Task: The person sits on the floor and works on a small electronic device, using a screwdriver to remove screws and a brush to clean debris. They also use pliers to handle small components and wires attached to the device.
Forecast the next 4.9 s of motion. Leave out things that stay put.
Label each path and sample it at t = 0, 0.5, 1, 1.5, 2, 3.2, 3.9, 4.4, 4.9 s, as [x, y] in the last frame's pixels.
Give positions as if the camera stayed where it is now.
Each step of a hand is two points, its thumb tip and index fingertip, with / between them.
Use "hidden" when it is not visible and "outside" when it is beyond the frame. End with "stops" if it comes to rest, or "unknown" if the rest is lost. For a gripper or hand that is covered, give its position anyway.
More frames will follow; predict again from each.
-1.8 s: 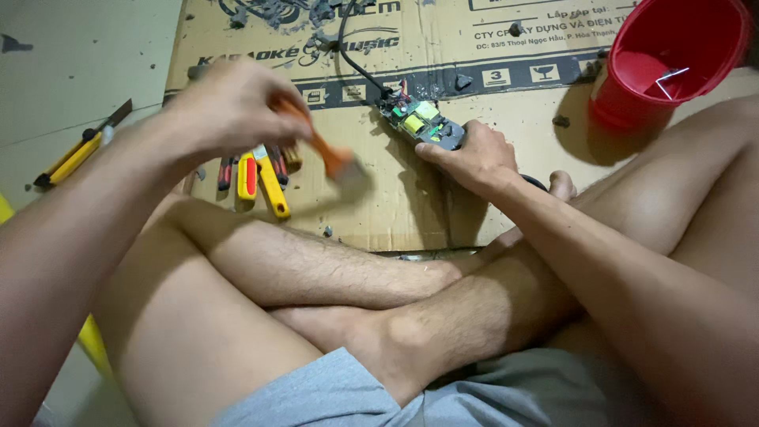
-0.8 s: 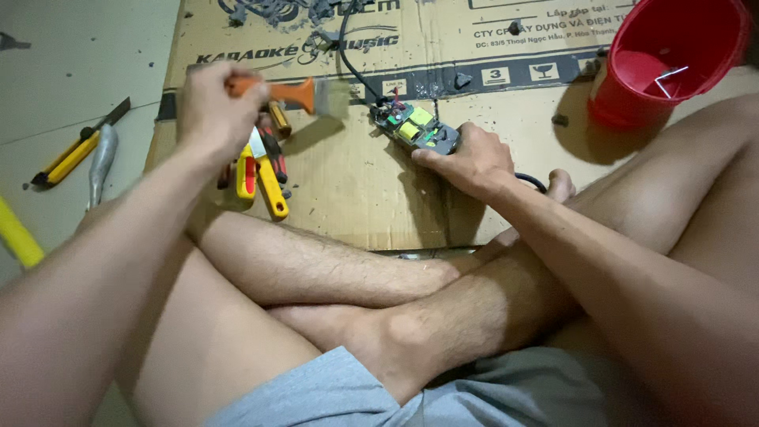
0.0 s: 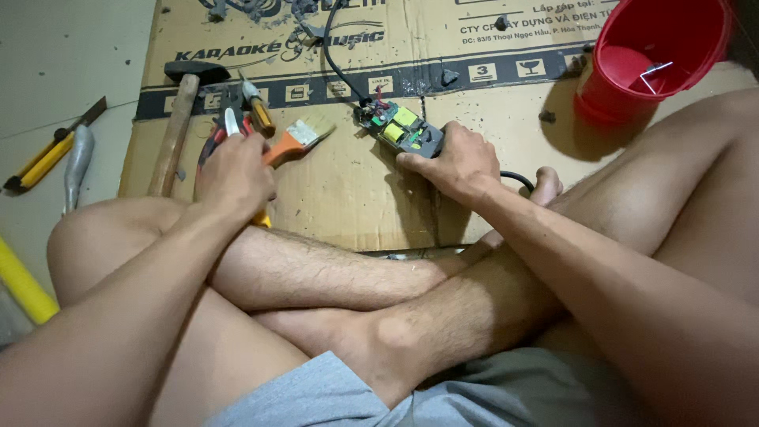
orange-handled paintbrush: [291, 144] [204, 111] [208, 127] [208, 120] stops
yellow-handled knife: [234, 126] [234, 126] [234, 126] [234, 126] [234, 126] [189, 123] [184, 118] [182, 112] [175, 145]
yellow and red screwdriver: [229, 170] [229, 170] [229, 170] [228, 173] [215, 146] [219, 163] stops
left hand: [266, 169]/[262, 154] [218, 147]/[216, 145] [233, 162]/[227, 158] [241, 171]/[220, 162] [199, 155]/[192, 138] [227, 151]/[208, 160] [206, 161]/[199, 156] [212, 156]/[193, 155] [252, 139]/[257, 150]

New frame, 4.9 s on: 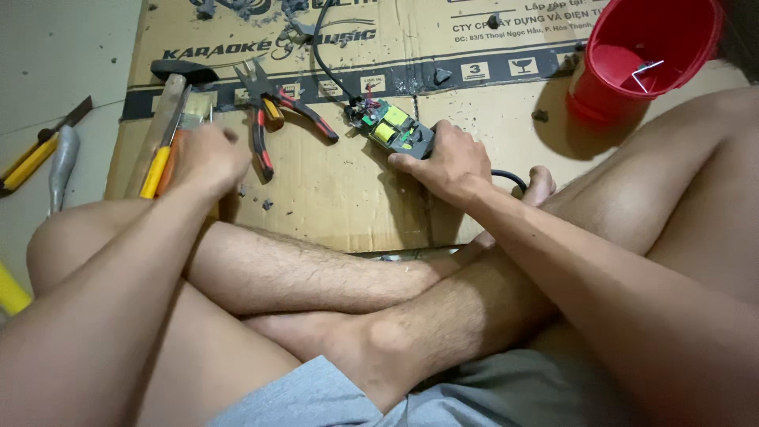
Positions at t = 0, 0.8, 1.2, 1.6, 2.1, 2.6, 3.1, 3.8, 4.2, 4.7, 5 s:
red and black pliers: [270, 101] [270, 101] [270, 101] [270, 101] [270, 101] [270, 101] [270, 101] [266, 104] [261, 104] [333, 181] [346, 174]
left hand: [240, 140]/[246, 152] [269, 211]/[276, 211] [231, 108]/[233, 111] [269, 231]/[250, 209] [275, 201]/[278, 190] [275, 212]/[276, 211] [282, 149]/[281, 146] [325, 129]/[282, 126] [282, 142]/[255, 143] [333, 198]/[336, 196] [354, 197]/[347, 182]
right hand: [391, 159]/[434, 143] [391, 159]/[434, 146] [393, 159]/[436, 146] [388, 157]/[434, 145] [389, 159]/[435, 145] [388, 160]/[433, 145] [390, 160]/[432, 145] [401, 149]/[430, 150] [404, 144]/[434, 146] stops

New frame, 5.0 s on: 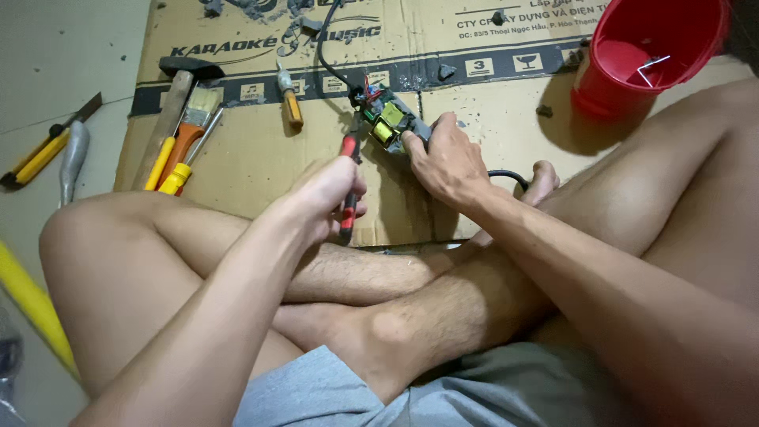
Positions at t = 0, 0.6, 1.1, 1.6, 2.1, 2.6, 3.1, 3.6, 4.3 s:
red and black pliers: [351, 166] [354, 149] [343, 143] [328, 166] [328, 184] [292, 144] [290, 153] stops
small gray component: hidden hidden hidden hidden [368, 147] [387, 156] [379, 160] [366, 172] [364, 169]
left hand: [358, 189]/[351, 175] [362, 168]/[371, 166] [347, 167]/[365, 158] [331, 190]/[338, 197] [323, 209]/[332, 217] [303, 169]/[284, 166] [355, 180]/[353, 175] [364, 177]/[362, 171] [358, 171]/[357, 163]
right hand: [410, 131]/[435, 136] [413, 125]/[430, 132] [421, 124]/[427, 144] [414, 125]/[427, 121] [378, 149]/[376, 145] [402, 161]/[396, 158] [385, 154]/[383, 154] [368, 169]/[363, 173] [368, 162]/[366, 166]

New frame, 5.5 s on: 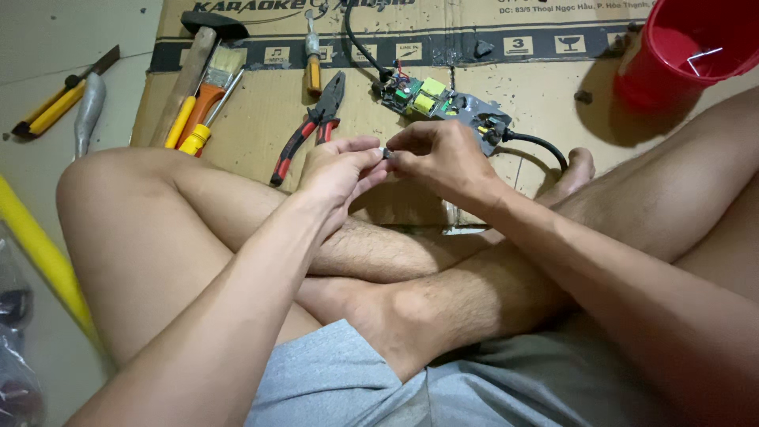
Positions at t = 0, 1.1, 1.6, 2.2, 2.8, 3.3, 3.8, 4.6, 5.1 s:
yellow-handled knife: [190, 101] [190, 101] [190, 101] [190, 101] [190, 101] [190, 101] [190, 101] [190, 101] [214, 73]
left hand: [381, 151]/[375, 141] [385, 151]/[379, 145] [388, 152]/[387, 151] [390, 159]/[390, 147] [381, 159]/[381, 153] [393, 162]/[389, 158] [383, 157]/[381, 149] [232, 127]/[197, 102] [232, 112]/[181, 97]
right hand: [395, 148]/[387, 142] [388, 153]/[386, 151] [392, 145]/[395, 154] [400, 144]/[396, 157] [424, 181]/[435, 173] [422, 184]/[418, 180] [448, 70]/[441, 84] [393, 165]/[390, 159] [404, 157]/[404, 152]

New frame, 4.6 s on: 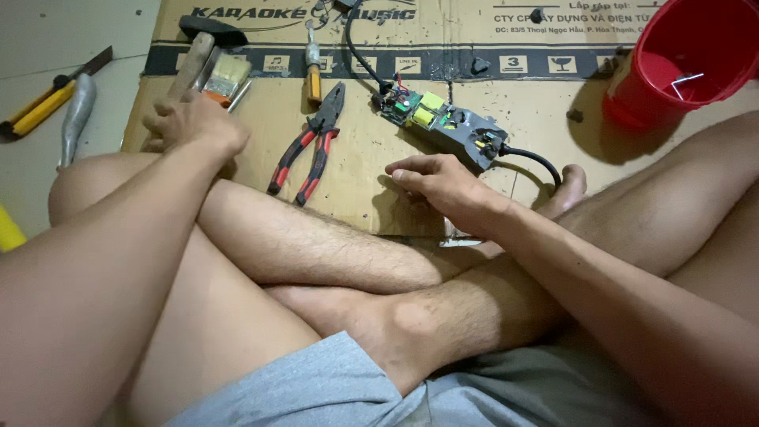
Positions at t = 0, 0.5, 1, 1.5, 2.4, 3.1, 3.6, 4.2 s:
yellow-handled knife: [204, 71] [208, 81] [248, 111] [401, 145] [407, 146] [409, 148] [406, 149] [403, 151]
small gray component: [390, 176] [400, 164] [405, 153] [406, 146] [401, 149] [403, 152] [408, 144] [403, 148]
left hand: [228, 134]/[192, 107] [227, 117]/[175, 101] [263, 95]/[262, 83] [395, 152]/[404, 133] [399, 166]/[399, 139] [403, 165]/[402, 142] [390, 163]/[379, 130] [397, 163]/[392, 134]
right hand: [391, 176]/[387, 170] [402, 169]/[401, 164] [409, 161]/[404, 151] [417, 144]/[409, 147] [411, 148]/[406, 149] [409, 150]/[406, 150] [414, 145]/[409, 147] [409, 148]/[401, 154]

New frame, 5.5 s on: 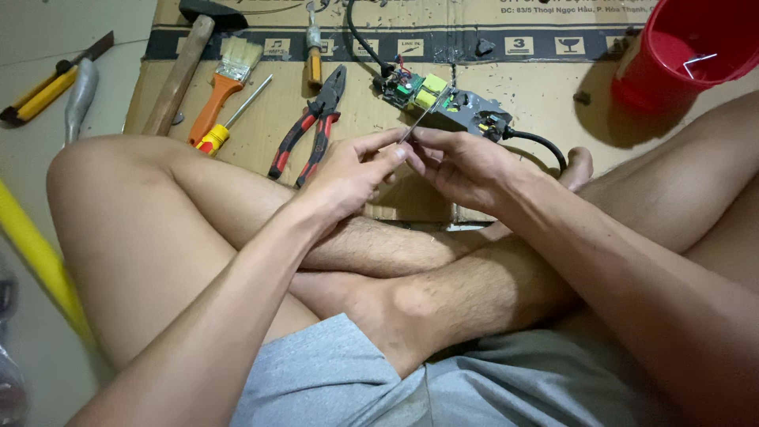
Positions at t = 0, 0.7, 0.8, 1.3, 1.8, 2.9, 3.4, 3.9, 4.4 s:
yellow-handled knife: [407, 134] [409, 132] [409, 131] [410, 130] [410, 133] [402, 138] [390, 124] [407, 132] [398, 123]
left hand: [404, 153]/[399, 133] [404, 151]/[400, 125] [402, 149]/[399, 126] [405, 150]/[399, 126] [404, 153]/[400, 129] [404, 149]/[401, 128] [386, 130]/[386, 128] [402, 144]/[403, 128] [392, 133]/[399, 124]

